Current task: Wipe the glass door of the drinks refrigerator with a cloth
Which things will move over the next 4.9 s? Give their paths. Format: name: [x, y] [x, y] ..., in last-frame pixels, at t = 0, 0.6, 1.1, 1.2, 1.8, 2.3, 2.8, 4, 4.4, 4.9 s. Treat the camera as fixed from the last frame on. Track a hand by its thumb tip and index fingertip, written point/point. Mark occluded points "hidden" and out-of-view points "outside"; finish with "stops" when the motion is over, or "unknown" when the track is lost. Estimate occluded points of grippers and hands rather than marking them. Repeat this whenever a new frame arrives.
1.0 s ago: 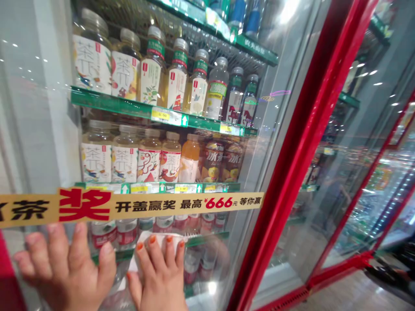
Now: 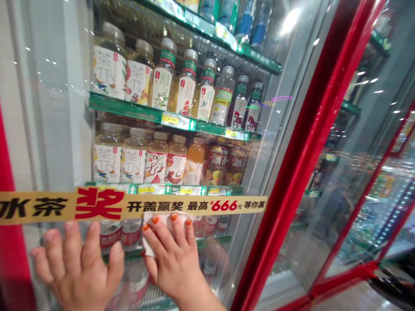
white cloth: [165, 235] [182, 225] [177, 238] [223, 227] [242, 245] [242, 242] [246, 234] [216, 198] [206, 201] [169, 210]
right hand: [150, 252]/[147, 225] [169, 234]/[171, 210] [156, 255]/[158, 229] [204, 231]/[224, 213] [228, 243]/[252, 235] [227, 239]/[252, 229] [229, 232]/[254, 222] [191, 206]/[214, 185] [183, 217]/[186, 193] [150, 234]/[138, 212]

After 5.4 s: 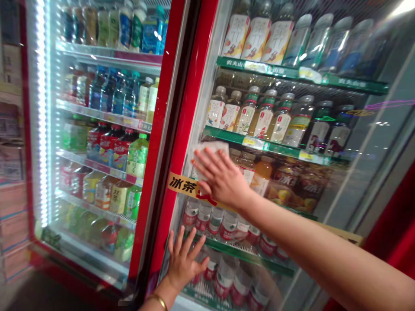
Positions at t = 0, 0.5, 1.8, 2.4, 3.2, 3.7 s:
white cloth: [212, 160] [208, 195] [318, 268] [284, 259] [260, 269] [242, 266]
left hand: [209, 253]/[205, 237] [209, 254]/[206, 240] [215, 234]/[214, 218] stops
right hand: [198, 184]/[191, 162] [202, 214]/[192, 193] [294, 259]/[333, 262] [261, 251]/[293, 252] [237, 266]/[255, 253] [226, 268]/[237, 253]

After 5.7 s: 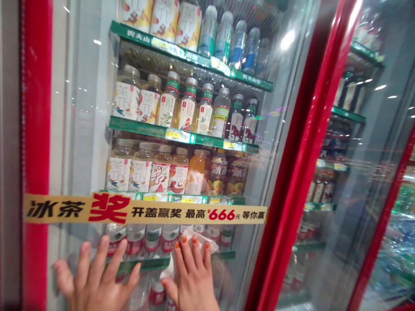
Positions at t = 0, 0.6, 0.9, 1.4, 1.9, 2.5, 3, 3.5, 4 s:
white cloth: [190, 252] [227, 236] [218, 220] [208, 227] [201, 234] [197, 260] [182, 284] [183, 268] [195, 252]
left hand: [135, 265]/[123, 248] [166, 239]/[153, 218] [163, 238]/[153, 219] stops
right hand: [169, 272]/[182, 240] [203, 242]/[223, 219] [193, 237]/[212, 214] [187, 242]/[202, 219] [178, 246]/[190, 222] [178, 268]/[189, 244] [167, 288]/[179, 267] [171, 275]/[181, 253] [179, 264]/[188, 242]

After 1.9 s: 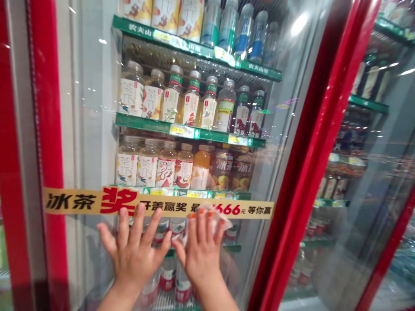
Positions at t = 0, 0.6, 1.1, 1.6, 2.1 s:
white cloth: [206, 227] [203, 251] [189, 273] [190, 259] [202, 244]
right hand: [184, 238]/[195, 216] [185, 259]/[195, 237] [176, 277]/[186, 257] [179, 265]/[188, 245] [186, 254]/[194, 235]

